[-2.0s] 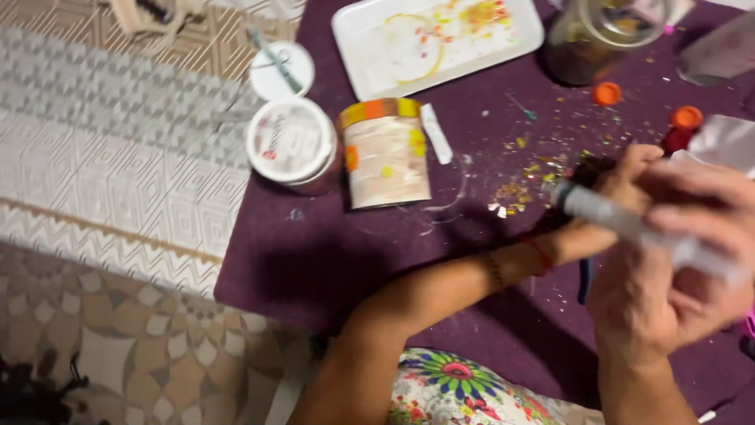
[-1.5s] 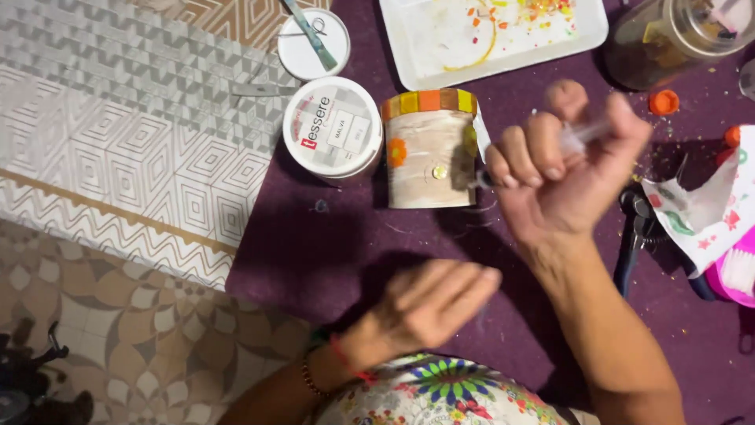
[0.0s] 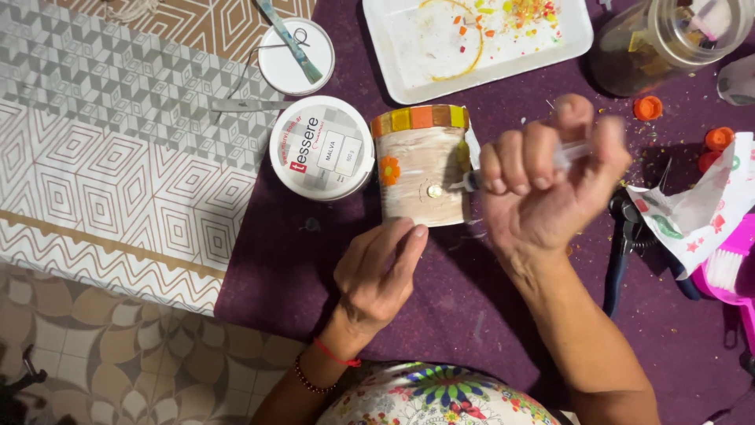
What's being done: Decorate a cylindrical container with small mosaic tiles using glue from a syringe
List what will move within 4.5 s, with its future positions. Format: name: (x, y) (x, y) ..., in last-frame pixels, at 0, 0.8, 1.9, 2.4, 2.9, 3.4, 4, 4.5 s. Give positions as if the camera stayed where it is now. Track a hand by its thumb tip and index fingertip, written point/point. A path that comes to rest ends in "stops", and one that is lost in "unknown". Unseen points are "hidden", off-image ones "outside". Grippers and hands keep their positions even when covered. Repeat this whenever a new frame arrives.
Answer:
clear plastic syringe, nearly empty: (540, 163) (700, 234) (729, 301) (689, 281) (733, 252) (718, 233) (685, 233) outside
left hand: (415, 241)/(423, 234) (630, 226)/(632, 199) (647, 263)/(632, 242) (632, 252)/(602, 231) (622, 212)/(634, 192) (603, 180)/(613, 156) (597, 181)/(602, 161) (630, 186)/(644, 154)
right hand: (618, 137)/(560, 135) (583, 268)/(606, 276) (593, 306)/(619, 349) (583, 294)/(610, 319) (596, 255)/(562, 250) (594, 239)/(576, 272) (580, 233)/(564, 277) (611, 256)/(555, 250)

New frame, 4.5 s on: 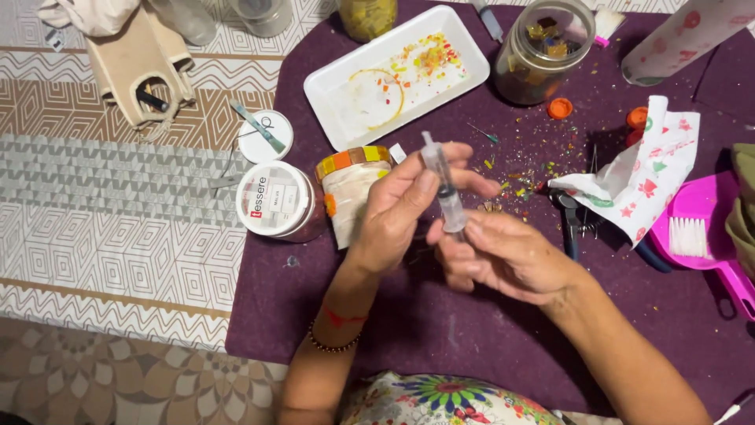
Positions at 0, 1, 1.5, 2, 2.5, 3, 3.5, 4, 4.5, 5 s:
clear plastic syringe, nearly empty: (448, 197) (433, 196) (455, 122) stops
plastic syringe filled with glue: (487, 18) (487, 18) (487, 18) (498, 61) (509, 101) (519, 140) (484, 215) (483, 264) (375, 239) (356, 210)
left hand: (432, 175)/(463, 150) (403, 174)/(422, 152) (430, 278)/(407, 255) (484, 340)/(460, 324) (469, 243)/(477, 228) (474, 130)/(490, 115) (508, 210)/(495, 197) (412, 264)/(435, 244) (390, 290)/(380, 284) (342, 280)/(351, 284)
right hand: (466, 231)/(431, 236) (459, 212)/(469, 253) (460, 131)/(478, 147) (452, 14)/outside (453, 42)/outside (495, 158)/(533, 136) (486, 250)/(509, 211) (528, 293)/(508, 245) (485, 240)/(475, 211) (465, 195)/(462, 181)

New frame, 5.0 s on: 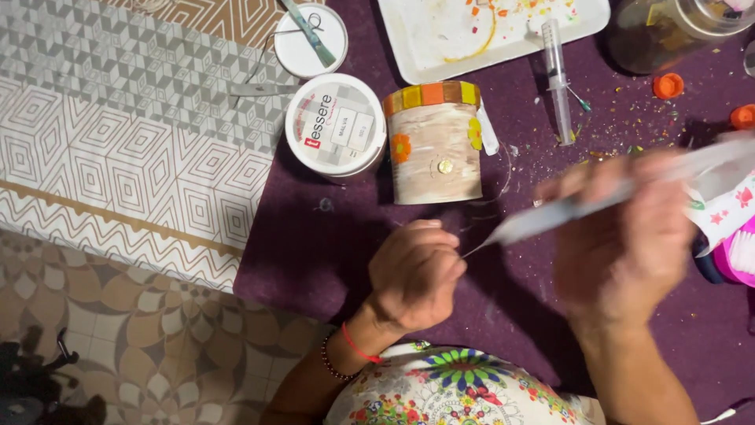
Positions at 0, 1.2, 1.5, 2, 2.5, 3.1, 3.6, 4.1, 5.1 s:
plastic syringe filled with glue: (602, 197) (534, 141) (542, 146) (545, 145) (584, 146) (655, 173) (562, 271) (543, 263) (576, 240)
left hand: (449, 262)/(447, 264) (440, 244)/(440, 232) (442, 244)/(442, 233) (442, 244)/(442, 232) (447, 249)/(444, 238) (476, 246)/(490, 215) (526, 259)/(538, 228) (533, 249)/(531, 205) (621, 333)/(591, 206)
right hand: (657, 189)/(644, 169) (644, 93)/(566, 156) (649, 100)/(569, 161) (654, 96)/(590, 126) (724, 104)/(643, 147) (654, 221)/(645, 197) (552, 318)/(541, 303) (588, 396)/(522, 312) (676, 248)/(601, 253)

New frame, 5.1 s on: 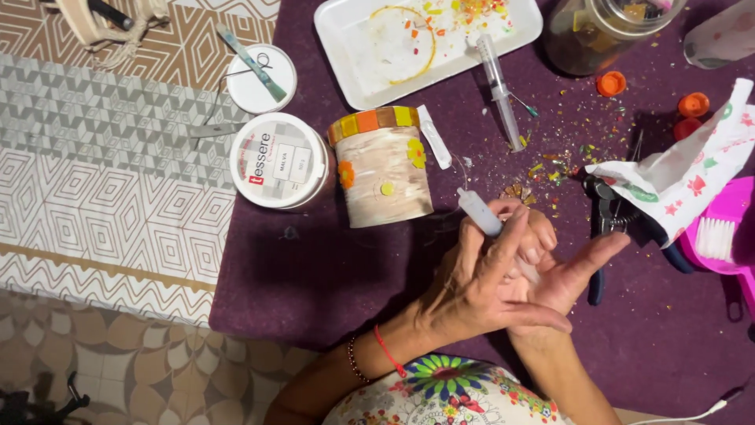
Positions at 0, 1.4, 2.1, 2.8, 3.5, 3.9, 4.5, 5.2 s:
plastic syringe filled with glue: (510, 246) (516, 221) (471, 233) (516, 212) (438, 142) (440, 141) (445, 132) (410, 124)
left hand: (566, 334)/(516, 213) (482, 319)/(468, 291) (365, 230)/(371, 223) (359, 231)/(371, 222) (366, 227)/(370, 224) (368, 228)/(371, 223) (370, 228)/(373, 223) (375, 230)/(377, 221)
right hand: (618, 243)/(550, 254) (543, 268)/(565, 242) (468, 238)/(503, 246) (528, 220)/(553, 210) (495, 95)/(474, 149) (502, 96)/(463, 149) (509, 79)/(467, 138) (459, 66)/(433, 132)

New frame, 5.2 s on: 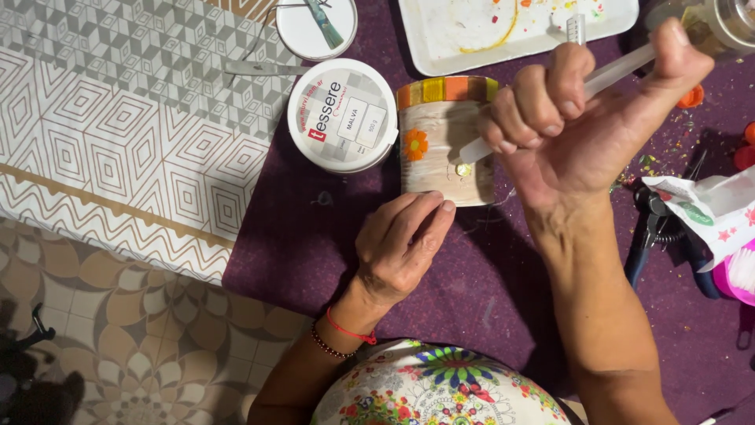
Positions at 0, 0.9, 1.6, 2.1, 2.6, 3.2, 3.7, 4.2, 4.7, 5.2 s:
plastic syringe filled with glue: (557, 102) (565, 87) (563, 158) (593, 160) (524, 314) (496, 255) (522, 255) (522, 273) (516, 265) (516, 264)
left hand: (443, 214)/(449, 204) (444, 213)/(449, 206) (445, 211)/(450, 206) (439, 214)/(451, 208) (515, 293)/(546, 302) (500, 258)/(521, 245) (512, 272)/(529, 237) (521, 296)/(527, 292) (510, 289)/(528, 250) (504, 282)/(531, 237)
right hand: (675, 39)/(574, 116) (702, 15)/(583, 103) (686, 121)/(571, 176) (738, 146)/(605, 180) (477, 383)/(487, 361) (514, 230)/(516, 223) (494, 215)/(502, 215) (535, 205)/(526, 201) (519, 216)/(515, 203) (546, 219)/(543, 217)

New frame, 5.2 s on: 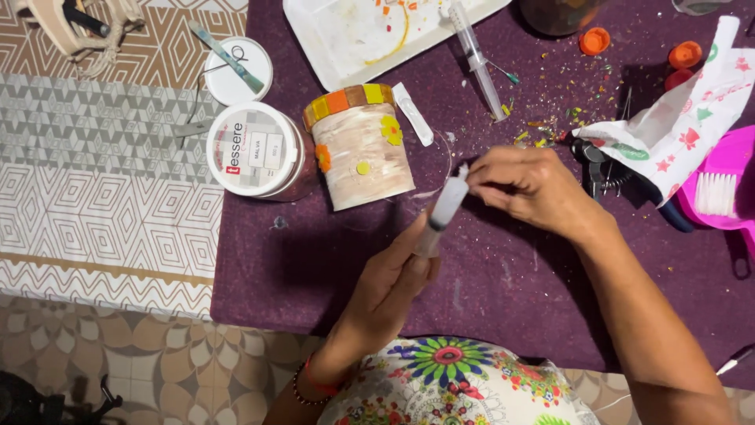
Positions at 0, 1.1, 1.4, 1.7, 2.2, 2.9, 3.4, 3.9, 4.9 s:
plastic syringe filled with glue: (429, 240) (484, 203) (489, 186) (504, 188) (506, 190) stops
left hand: (422, 259)/(438, 212) (472, 221)/(463, 206) (481, 211)/(472, 206) (495, 211)/(482, 202) (505, 210)/(484, 202) (509, 210)/(483, 199) (508, 209)/(485, 192) (510, 209)/(489, 205) (512, 210)/(494, 215)
right hand: (473, 193)/(468, 192) (509, 172)/(496, 164) (493, 181)/(483, 171) (513, 172)/(496, 172) (518, 171)/(502, 173) (518, 173)/(502, 173) (517, 173)/(502, 173) (518, 173)/(503, 173) (523, 173)/(509, 173)

